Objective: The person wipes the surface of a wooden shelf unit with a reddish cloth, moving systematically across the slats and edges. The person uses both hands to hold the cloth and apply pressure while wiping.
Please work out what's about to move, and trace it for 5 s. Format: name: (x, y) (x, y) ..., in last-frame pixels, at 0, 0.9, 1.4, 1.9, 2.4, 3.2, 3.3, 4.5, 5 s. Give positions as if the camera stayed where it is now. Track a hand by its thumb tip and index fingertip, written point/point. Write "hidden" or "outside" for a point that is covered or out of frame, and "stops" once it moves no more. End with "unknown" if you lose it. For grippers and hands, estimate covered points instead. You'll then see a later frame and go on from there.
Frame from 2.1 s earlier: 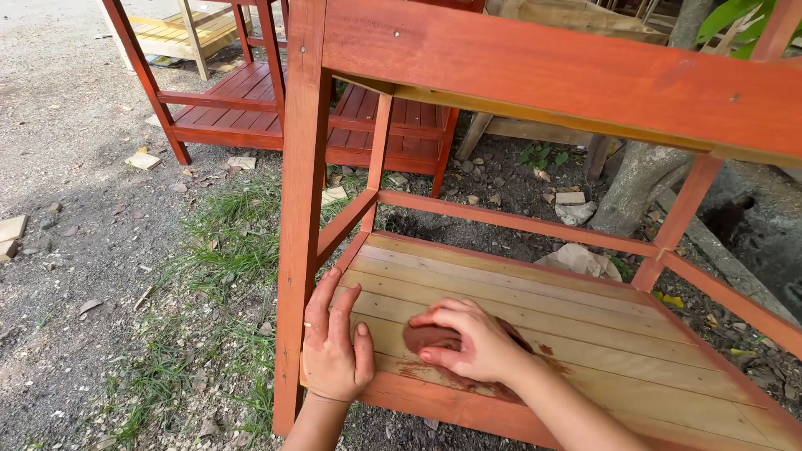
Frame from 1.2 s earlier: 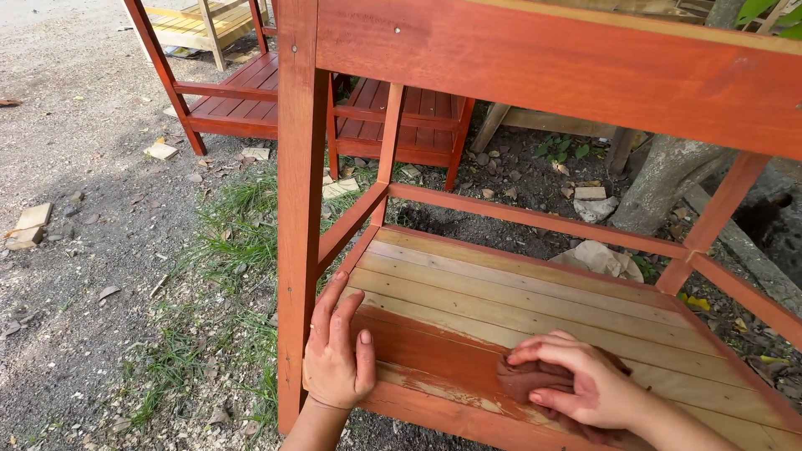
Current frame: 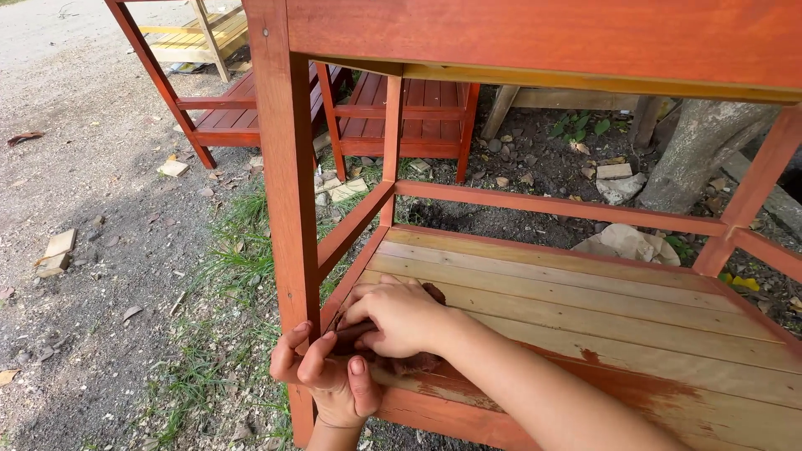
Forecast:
reddish-brown cloth: (376, 336) (479, 358) (529, 370) (495, 364) (384, 362) (472, 383) (561, 402) (701, 398) (695, 392)
left hand: (353, 356)/(326, 337) (361, 339)/(338, 318) (366, 338)/(346, 317) (323, 314)/(304, 284) (315, 323)/(306, 284) (307, 328)/(303, 278) (326, 337)/(309, 283) (522, 376)/(509, 325) (533, 374)/(525, 325)
right hand: (363, 345)/(346, 331) (473, 364)/(462, 335) (509, 379)/(503, 352) (481, 373)/(459, 352) (357, 369)/(343, 344) (453, 389)/(439, 364) (555, 413)/(535, 383) (680, 399)/(671, 370) (662, 385)/(667, 351)

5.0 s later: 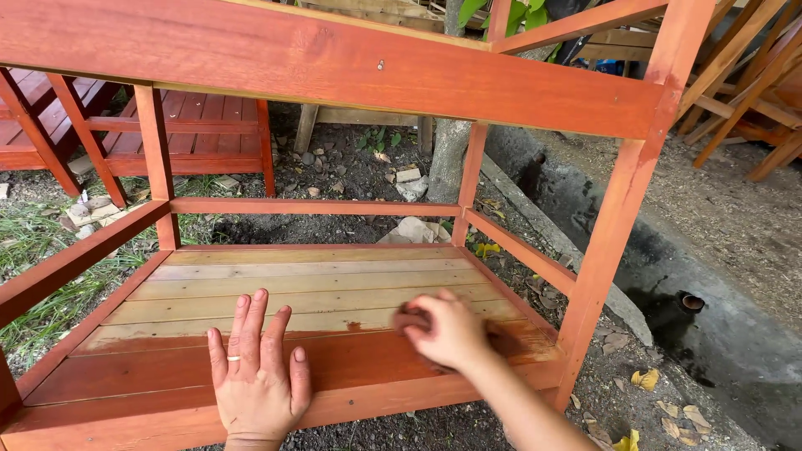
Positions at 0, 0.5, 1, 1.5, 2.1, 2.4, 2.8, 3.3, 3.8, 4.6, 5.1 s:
reddish-brown cloth: (429, 328) (497, 316) (469, 336) (504, 340) (492, 315) (502, 303) (342, 336) (480, 310) (234, 374) (334, 329) (140, 348)
left hand: (296, 348)/(285, 307) (301, 348)/(291, 307) (295, 343)/(285, 308) (301, 341)/(291, 308) (299, 342)/(290, 308) (306, 341)/(297, 308) (315, 341)/(306, 305) (251, 333)/(247, 307) (193, 316)/(197, 303) (145, 378)/(141, 342) (115, 384)/(84, 345)
right hand: (409, 330)/(412, 304) (487, 326)/(491, 294) (467, 350)/(467, 313) (513, 357)/(511, 317) (496, 316)/(494, 293) (501, 296)/(507, 278) (350, 327)/(343, 306) (477, 310)/(476, 284) (181, 391)/(174, 354) (327, 345)/(315, 319) (132, 365)/(112, 340)

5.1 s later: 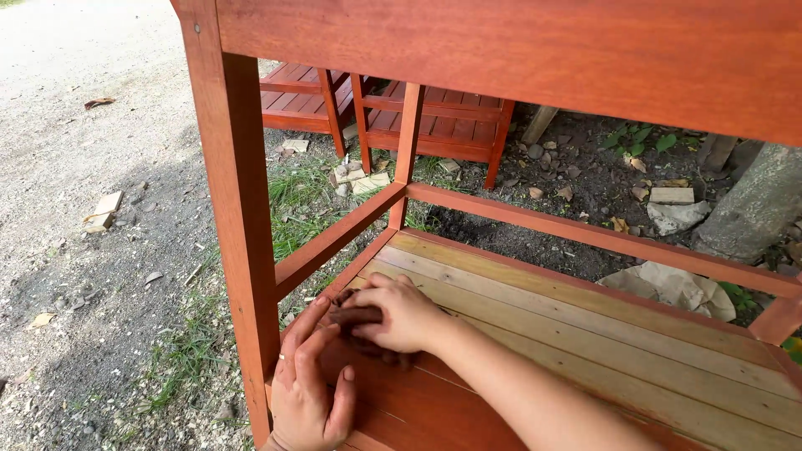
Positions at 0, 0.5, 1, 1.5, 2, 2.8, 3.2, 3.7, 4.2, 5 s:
reddish-brown cloth: (363, 322) (454, 349) (387, 323) (374, 326) (373, 326) (572, 401) (508, 365) (392, 325) (539, 375) (625, 412)
left hand: (344, 366)/(332, 325) (349, 366)/(332, 324) (347, 364)/(332, 323) (341, 362)/(322, 328) (338, 362)/(320, 329) (348, 347)/(336, 308) (373, 352)/(375, 320) (356, 350)/(346, 306) (354, 353)/(350, 312) (402, 370)/(400, 325)
right hand: (355, 336)/(346, 306) (433, 364)/(427, 332) (375, 331)/(362, 309) (350, 329)/(341, 308) (341, 323)/(334, 302) (565, 413)/(549, 390) (485, 369)/(477, 345) (379, 324)/(371, 305) (520, 379)/(509, 359) (613, 419)/(595, 391)

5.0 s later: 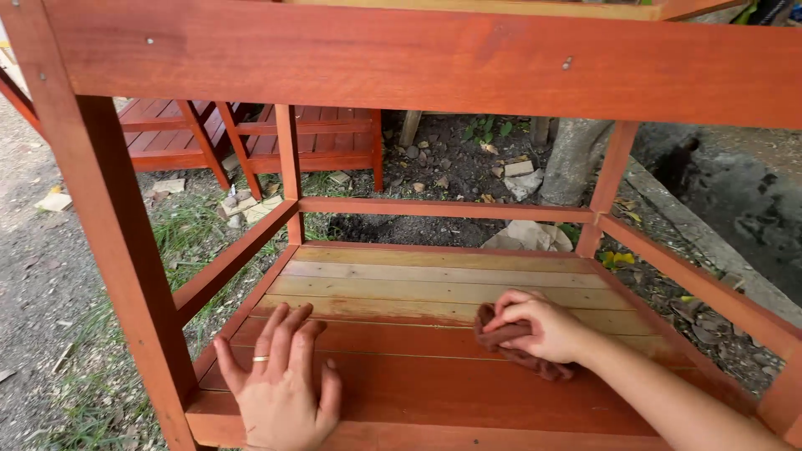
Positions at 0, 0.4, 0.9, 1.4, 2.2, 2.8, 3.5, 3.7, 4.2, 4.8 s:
reddish-brown cloth: (514, 340) (582, 341) (420, 332) (411, 330) (607, 358) (647, 364) (640, 362) (630, 351) (504, 326) (580, 332)
left hand: (326, 362)/(314, 322) (429, 395)/(431, 346) (412, 350)/(400, 308) (421, 338)/(415, 300) (622, 368)/(624, 342) (679, 375)/(662, 349) (667, 372)/(660, 345) (667, 348)/(664, 322) (527, 327)/(519, 303) (598, 337)/(598, 311)
right hand: (508, 349)/(491, 332) (568, 352)/(556, 333) (409, 341)/(399, 280) (567, 287)/(562, 270) (674, 242)/(670, 215) (692, 251)/(677, 227) (687, 250)/(675, 227) (696, 249)/(683, 227) (693, 246)/(671, 234) (686, 253)/(657, 244)

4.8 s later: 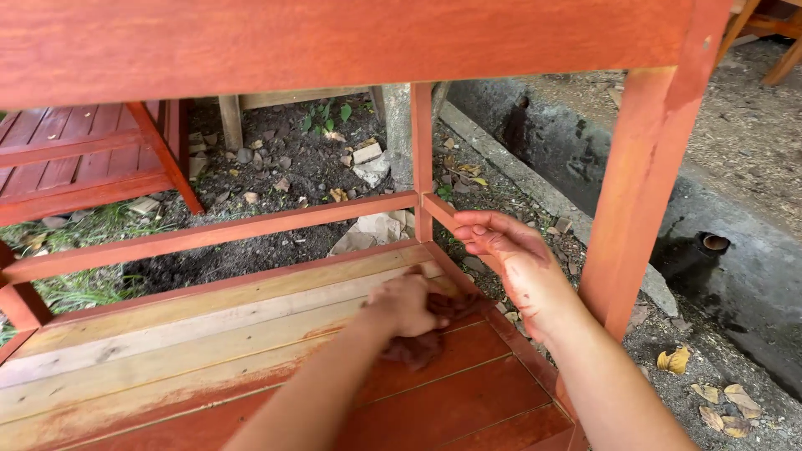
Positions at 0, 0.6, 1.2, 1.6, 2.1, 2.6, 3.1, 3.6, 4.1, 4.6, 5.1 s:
reddish-brown cloth: (426, 326) (475, 318) (89, 407) (179, 329) (368, 269) (372, 315) (87, 379) (432, 301) (1, 404) (169, 381) (32, 417)
left hand: (440, 327)/(441, 297) (507, 321)/(501, 293) (122, 399)/(124, 367) (196, 283)/(191, 278) (268, 313)/(271, 287) (192, 399)/(190, 362) (39, 446)/(45, 424) outside/(72, 437) outside outside outside
right hand: (480, 229)/(458, 224) (489, 222)/(460, 222) (485, 220)/(464, 220) (363, 278)/(360, 239) (371, 262)/(386, 221) (380, 344)/(366, 296) (112, 429)/(78, 384) (450, 332)/(423, 300) (23, 439)/outside (178, 416)/(147, 382) (56, 450)/(19, 421)

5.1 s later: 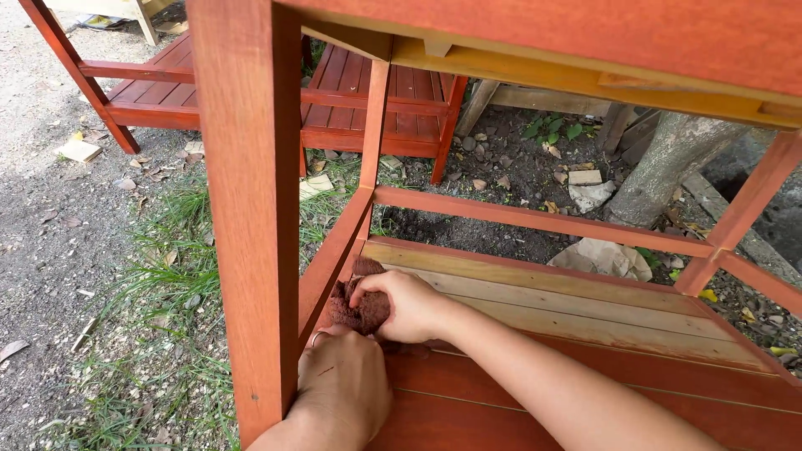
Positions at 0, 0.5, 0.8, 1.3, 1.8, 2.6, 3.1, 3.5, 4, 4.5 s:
reddish-brown cloth: (362, 308) (346, 301) (349, 267) (420, 290) (358, 295) (373, 264) (364, 262) (386, 296) (401, 273) (568, 307)
left hand: (362, 377)/(335, 353) (343, 373)/(330, 374) (338, 369)/(309, 345) (405, 386)/(363, 337) (414, 380)/(365, 340) (417, 381)/(372, 355) (416, 380)/(372, 360) (419, 386)/(371, 357) (412, 370)/(367, 353) (409, 366)/(364, 347)
right hand: (372, 341)/(355, 307) (338, 335)/(343, 299) (339, 291)/(348, 252) (404, 313)/(415, 282) (350, 318)/(353, 283) (363, 284)/(371, 255) (344, 274)/(357, 251) (375, 324)/(383, 293) (390, 297)/(404, 273) (550, 324)/(559, 304)

